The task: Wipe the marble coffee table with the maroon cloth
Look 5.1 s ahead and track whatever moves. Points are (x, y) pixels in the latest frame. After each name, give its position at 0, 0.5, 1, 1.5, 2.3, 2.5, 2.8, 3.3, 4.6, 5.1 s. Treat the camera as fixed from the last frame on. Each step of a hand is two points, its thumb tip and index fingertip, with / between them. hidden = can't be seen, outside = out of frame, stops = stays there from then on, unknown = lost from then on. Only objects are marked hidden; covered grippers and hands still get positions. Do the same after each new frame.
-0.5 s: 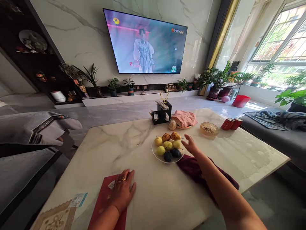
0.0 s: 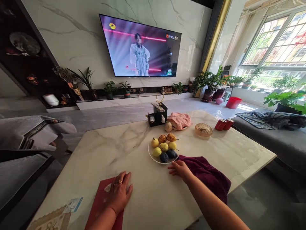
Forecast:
maroon cloth: (208, 174) (208, 174) (206, 169) (190, 163) (182, 141) (181, 142) (193, 144) (232, 164) (242, 156) (226, 160)
white plate of fruit: (164, 149) (158, 141) (156, 138) stops

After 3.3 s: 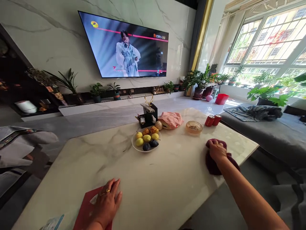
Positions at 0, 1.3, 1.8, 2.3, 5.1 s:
maroon cloth: (219, 158) (228, 149) (211, 156) (198, 169) outside
right hand: (208, 148)/(205, 144) (220, 146)/(221, 143) (208, 165)/(200, 154) (194, 184)/(185, 172) outside

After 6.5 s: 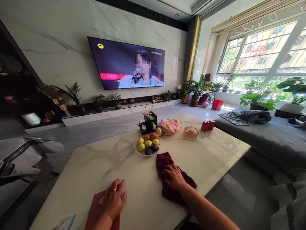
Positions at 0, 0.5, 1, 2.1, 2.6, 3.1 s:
maroon cloth: (173, 178) (174, 184) (174, 184) (174, 184) (171, 179) (167, 167)
white plate of fruit: (147, 146) (148, 146) (156, 145) (193, 128) stops
right hand: (165, 180)/(162, 171) (153, 149)/(154, 150) (163, 148)/(165, 148) (195, 130)/(195, 132) (174, 194)/(167, 170) (161, 178)/(154, 161)

